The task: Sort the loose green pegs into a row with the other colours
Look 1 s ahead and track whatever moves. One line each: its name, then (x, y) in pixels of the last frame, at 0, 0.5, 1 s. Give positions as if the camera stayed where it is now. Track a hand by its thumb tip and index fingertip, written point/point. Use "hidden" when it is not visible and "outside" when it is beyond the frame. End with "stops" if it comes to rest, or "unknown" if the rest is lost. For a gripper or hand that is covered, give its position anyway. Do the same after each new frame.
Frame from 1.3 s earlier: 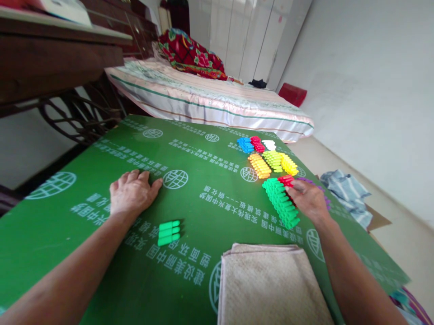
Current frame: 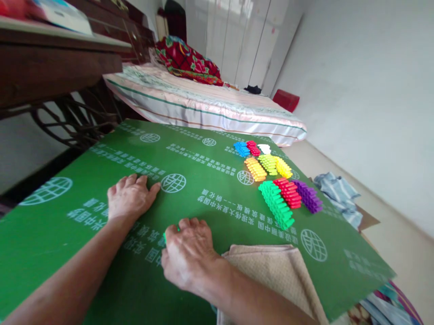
small bunch of green pegs: (167, 237) (285, 203) (285, 201)
right hand: (165, 254)/(170, 238) (280, 204)/(279, 194) (281, 202)/(282, 191)

